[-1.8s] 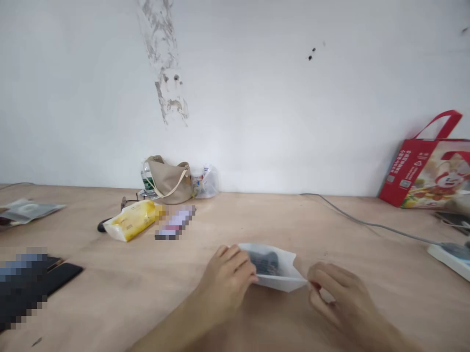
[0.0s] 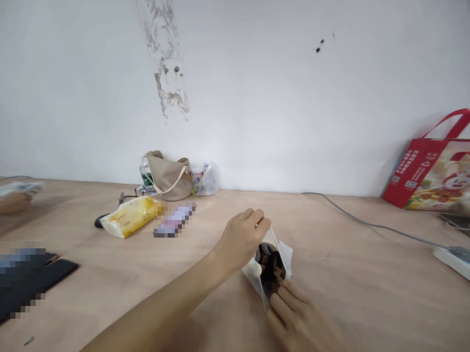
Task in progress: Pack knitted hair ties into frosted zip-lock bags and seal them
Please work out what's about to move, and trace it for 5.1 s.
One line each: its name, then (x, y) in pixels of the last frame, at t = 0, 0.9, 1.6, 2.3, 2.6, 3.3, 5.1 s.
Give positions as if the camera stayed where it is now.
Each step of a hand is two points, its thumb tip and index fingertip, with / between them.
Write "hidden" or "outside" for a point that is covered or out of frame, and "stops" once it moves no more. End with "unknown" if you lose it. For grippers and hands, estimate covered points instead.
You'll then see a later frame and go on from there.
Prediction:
frosted zip-lock bag: (269, 266) (265, 278) (266, 266) (265, 267) (266, 268) (262, 236) (260, 249)
left hand: (264, 226)/(265, 232) (238, 247)/(235, 273) (244, 256)/(238, 277) (234, 267)/(236, 276) (230, 261)/(233, 270) (235, 232)/(233, 247) unknown
right hand: (277, 310)/(270, 317) (303, 258)/(307, 279) (294, 266)/(291, 274) (302, 279)/(303, 287) (298, 280)/(297, 274) (294, 249)/(294, 249) (292, 269)/(281, 264)

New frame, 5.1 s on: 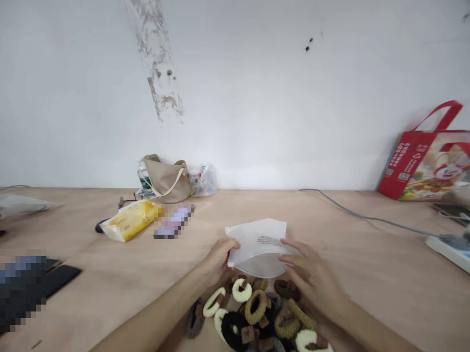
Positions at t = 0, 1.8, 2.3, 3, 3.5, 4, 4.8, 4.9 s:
frosted zip-lock bag: (257, 246) (267, 251) stops
cream knitted hair tie: (310, 341) (306, 291) (257, 239) stops
gray knitted hair tie: (195, 318) (189, 314) (192, 300) (265, 247) (265, 247) (265, 247) (265, 247) hidden
olive knitted hair tie: (303, 314) (303, 314) (294, 305) (281, 268) (267, 256) (267, 256) hidden hidden
brown knitted hair tie: (286, 288) (286, 288) (286, 288) (286, 288) (281, 286) (284, 284) (284, 257) (263, 252)
right hand: (288, 263)/(278, 259) (317, 311)/(307, 308) (309, 328)/(298, 319) (297, 289)/(287, 295) (296, 299)/(283, 301) (304, 299)/(283, 296) (308, 280)/(293, 278) (304, 282)/(285, 277)

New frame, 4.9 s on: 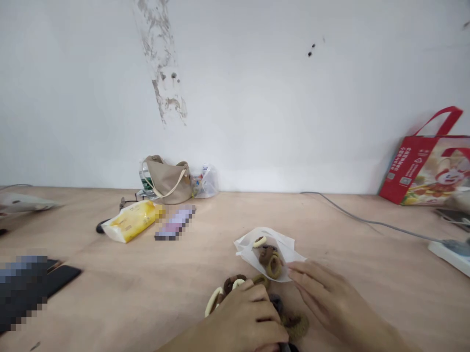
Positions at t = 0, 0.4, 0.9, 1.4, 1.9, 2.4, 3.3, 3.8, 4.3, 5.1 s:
olive knitted hair tie: (296, 325) (291, 324) (295, 305) (282, 273) stops
black knitted hair tie: hidden hidden hidden (277, 292) (280, 252) (279, 262) stops
cream knitted hair tie: (239, 285) (239, 285) (239, 285) (239, 285) (239, 285) (239, 285) (259, 287) (268, 288) (272, 260) (265, 243)
left hand: (288, 350)/(287, 343) (259, 333)/(271, 331) (263, 328)/(273, 317) (264, 294)/(276, 304) outside/(296, 351) (280, 343)/(276, 350) (256, 313)/(258, 304) (258, 314)/(276, 333) (266, 312)/(277, 321) (257, 317)/(264, 316)
right hand: (307, 285)/(288, 280) (304, 336)/(299, 345) (312, 314)/(309, 325) (299, 310)/(282, 305) (302, 274)/(285, 263) (282, 337)/(289, 351) (298, 289)/(275, 281) (287, 319)/(280, 325) (299, 293)/(277, 278) (290, 327)/(277, 322)

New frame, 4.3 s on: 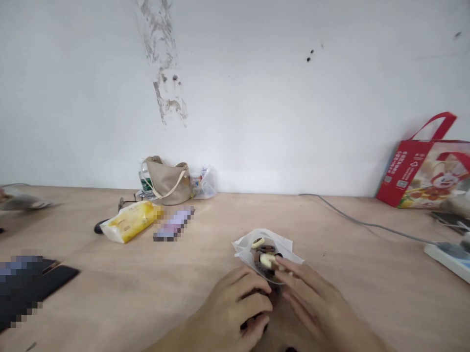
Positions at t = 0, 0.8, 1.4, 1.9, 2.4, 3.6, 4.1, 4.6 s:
cream knitted hair tie: (269, 261) (262, 244) stops
black knitted hair tie: hidden (264, 309) (263, 313) (263, 301) (262, 309) (267, 254) stops
left hand: (263, 313)/(273, 322) (254, 319)/(261, 317) (259, 321)/(270, 320) (245, 312)/(262, 309) (252, 316)/(265, 317) outside/(260, 329) outside (260, 350)/(261, 351)
right hand: (296, 294)/(275, 279) (286, 328)/(274, 323) (280, 325)/(273, 337) (287, 319)/(264, 320) (282, 322)/(263, 321) (301, 294)/(283, 291) (300, 308)/(283, 305) (265, 343)/outside

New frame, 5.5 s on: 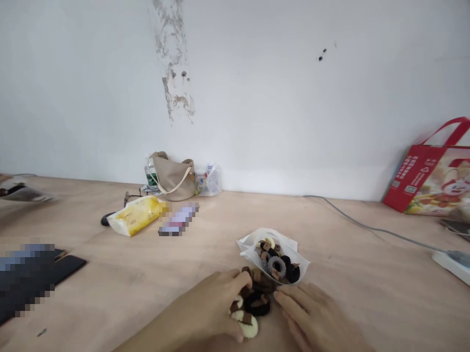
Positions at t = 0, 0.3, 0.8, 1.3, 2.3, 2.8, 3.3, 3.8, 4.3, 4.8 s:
black knitted hair tie: (258, 303) (258, 303) (258, 303) (272, 316) (267, 242) stops
cream knitted hair tie: (236, 304) (240, 303) (246, 307) (248, 309) (251, 309) (253, 311) (284, 249) stops
cream knitted hair tie: (247, 324) (248, 328) (254, 334) (258, 332) (260, 327) (259, 324) (274, 319) (268, 316) (266, 251) (264, 250)
left hand: (242, 337)/(250, 300) (240, 351)/(254, 289) outside/(264, 295) (256, 347)/(263, 300) (261, 339)/(264, 298) outside/(264, 310) (262, 338)/(261, 311) (260, 338)/(261, 312) (257, 335)/(264, 310) (252, 333)/(260, 320)
right hand: (293, 308)/(275, 302) (288, 327)/(290, 342) (291, 300)/(272, 295) (274, 334)/(281, 346) unknown

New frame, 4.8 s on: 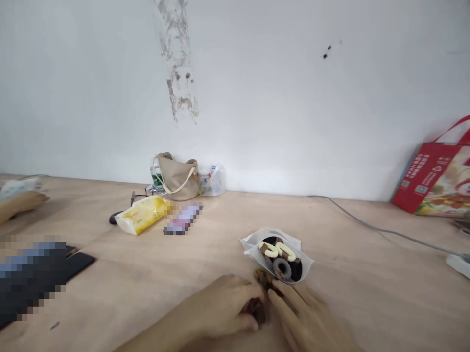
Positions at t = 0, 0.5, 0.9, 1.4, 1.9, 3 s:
brown knitted hair tie: (254, 310) (266, 306) (275, 248) (271, 244) stops
olive knitted hair tie: (264, 279) (264, 279) (265, 280) (267, 281) (257, 288) (283, 247)
dark brown knitted hair tie: (274, 290) (277, 301) (279, 311) (275, 316) (263, 303) (268, 291)
left hand: (255, 334)/(263, 321) (268, 316)/(280, 306) (265, 306)/(276, 268) (257, 293)/(268, 276) (252, 294)/(256, 294) (251, 251)/(260, 254)
right hand: (287, 304)/(271, 296) (287, 320)/(275, 311) (286, 263)/(275, 258) (281, 318)/(276, 316) (276, 336)/(282, 340) (279, 301)/(270, 306)

